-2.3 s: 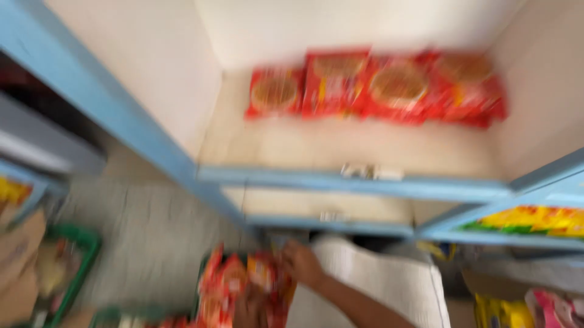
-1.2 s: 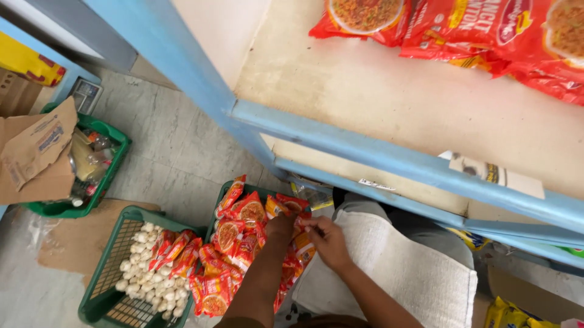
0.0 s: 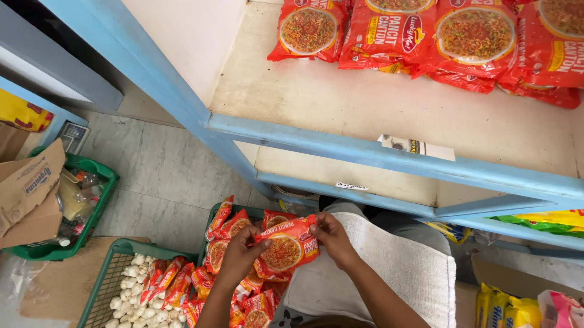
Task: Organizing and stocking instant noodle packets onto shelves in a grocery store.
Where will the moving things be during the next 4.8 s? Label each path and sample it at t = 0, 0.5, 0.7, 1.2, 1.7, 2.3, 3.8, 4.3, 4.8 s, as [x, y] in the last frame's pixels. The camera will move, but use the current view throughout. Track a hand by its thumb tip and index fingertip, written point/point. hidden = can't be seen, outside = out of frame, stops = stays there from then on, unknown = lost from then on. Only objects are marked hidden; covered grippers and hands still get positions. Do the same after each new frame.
red Pancit Canton noodle packet: [285, 249] [319, 250] [366, 237] [330, 234] [354, 264] [356, 270] [379, 249] [352, 223] [325, 129]
left hand: [269, 242]/[263, 236] [273, 227]/[276, 233] [279, 217]/[288, 225] [307, 219]/[326, 214] [345, 259]/[345, 242] [331, 243]/[332, 249] [353, 291]/[368, 260] [340, 266]/[343, 213] [304, 177]/[302, 117]
right hand: [312, 226]/[312, 225] [358, 221]/[351, 224] [384, 220]/[376, 221] [351, 264]/[351, 257] [367, 245]/[365, 246] [389, 259]/[371, 258] [428, 226]/[403, 217] [362, 271]/[366, 229] [341, 184]/[351, 128]

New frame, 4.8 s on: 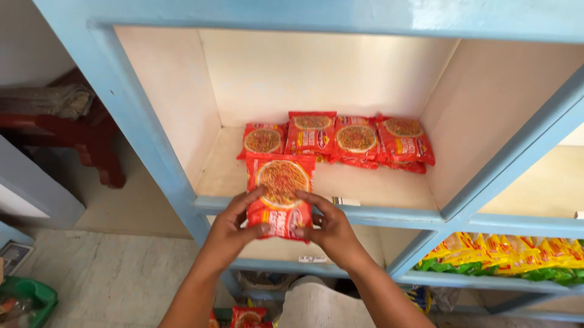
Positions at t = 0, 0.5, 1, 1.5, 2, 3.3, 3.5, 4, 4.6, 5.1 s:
red Pancit Canton noodle packet: [280, 195] [261, 141] [266, 122] [266, 124] [268, 120] hidden hidden hidden [285, 134] [285, 134]
red Pancit Canton noodle packet: hidden hidden hidden hidden hidden outside outside outside [270, 322] [326, 309]
left hand: [269, 228]/[265, 188] [245, 158]/[243, 140] [254, 132]/[249, 115] [257, 132]/[256, 108] [270, 122]/[268, 109] outside outside outside outside outside
right hand: [295, 233]/[297, 195] [270, 165]/[275, 137] [280, 137]/[279, 116] [283, 131]/[276, 127] [278, 136]/[276, 118] outside outside outside [285, 307]/[270, 311] [341, 305]/[345, 286]

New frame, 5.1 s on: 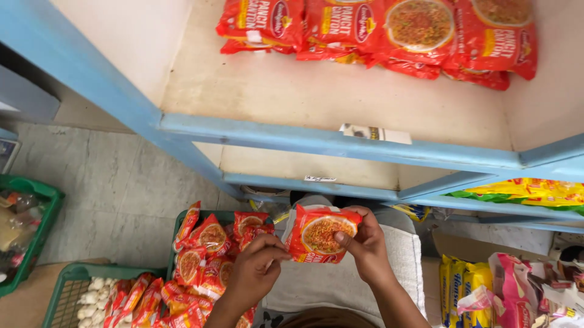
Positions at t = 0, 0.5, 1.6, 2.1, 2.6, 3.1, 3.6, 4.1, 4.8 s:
red Pancit Canton noodle packet: [322, 235] [316, 245] [336, 250] [319, 258] [343, 216] [350, 218] [355, 228] [353, 229] [359, 228]
left hand: [279, 262]/[287, 258] [300, 228]/[303, 225] [329, 247]/[323, 243] [312, 248]/[310, 241] [319, 257]/[298, 209] [308, 245]/[298, 223] [305, 237]/[299, 228] [309, 245]/[301, 221] [297, 241]/[288, 226]
right hand: [339, 232]/[345, 212] [348, 243]/[346, 225] [352, 239]/[349, 232] [325, 281]/[324, 249] [343, 236]/[343, 217] [342, 253]/[350, 219] [338, 260]/[346, 233] [342, 261]/[342, 231] [340, 259]/[350, 227]

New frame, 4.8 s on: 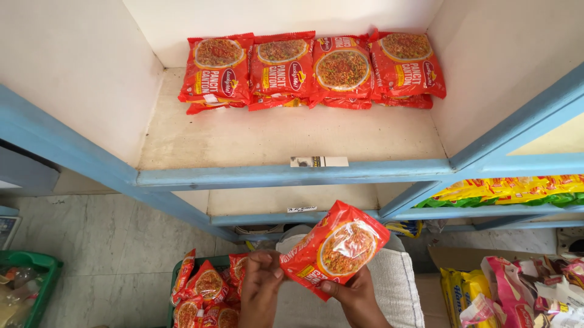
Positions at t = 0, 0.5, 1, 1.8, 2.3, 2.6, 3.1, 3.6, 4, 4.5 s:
red Pancit Canton noodle packet: [338, 249] [225, 177] [154, 75] [151, 77] [155, 73] [159, 74] [162, 81] [163, 79] [171, 77] [171, 84]
left hand: [279, 271]/[270, 257] [218, 232]/[210, 204] [152, 95]/[148, 68] [173, 95]/[167, 66] [176, 89]/[175, 58] [175, 95]/[173, 66] [171, 105]/[165, 70] [181, 77]/[177, 60] [193, 70]/[193, 56] [245, 76]/[241, 57]
right hand: [323, 283]/[331, 250] [305, 271]/[320, 209] [332, 275]/[329, 256] [318, 279]/[314, 266] [319, 278]/[315, 264] [316, 278]/[311, 268] [316, 274]/[310, 262] [315, 270]/[310, 261] [305, 277]/[300, 263] [356, 257]/[353, 242]

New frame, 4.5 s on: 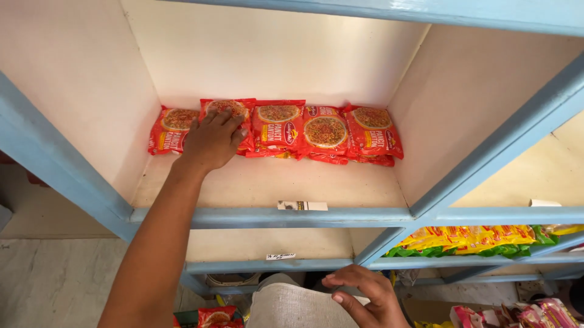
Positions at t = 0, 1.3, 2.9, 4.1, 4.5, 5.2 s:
red Pancit Canton noodle packet: hidden hidden hidden outside outside [271, 320]
left hand: [242, 131]/[240, 115] [325, 140]/[334, 115] unknown
right hand: [333, 296]/[331, 281] [363, 153]/[361, 123] [186, 212]/[176, 180] outside outside/[224, 323] outside

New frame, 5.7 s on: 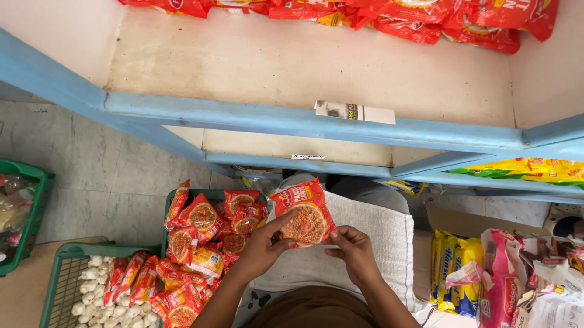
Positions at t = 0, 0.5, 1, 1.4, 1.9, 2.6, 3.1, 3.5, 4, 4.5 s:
red Pancit Canton noodle packet: [302, 216] [319, 216] [321, 237] [312, 248] [316, 256] [326, 256] [320, 243] [326, 258] [342, 264] [347, 248]
left hand: [292, 244]/[294, 210] [295, 244]/[301, 215] [302, 257]/[294, 205] [311, 241]/[309, 223] [310, 246]/[310, 245] [310, 247]/[313, 241] [319, 254]/[316, 246] [324, 276]/[319, 269] [315, 269]/[310, 256] [297, 250]/[294, 243]
right hand: [335, 232]/[330, 234] [353, 229]/[336, 224] [337, 224]/[333, 210] [323, 238]/[326, 226] [337, 246]/[333, 248] [369, 239]/[368, 238] [334, 262]/[341, 239] [337, 274]/[335, 269] [372, 247]/[369, 245] [393, 233]/[390, 231]

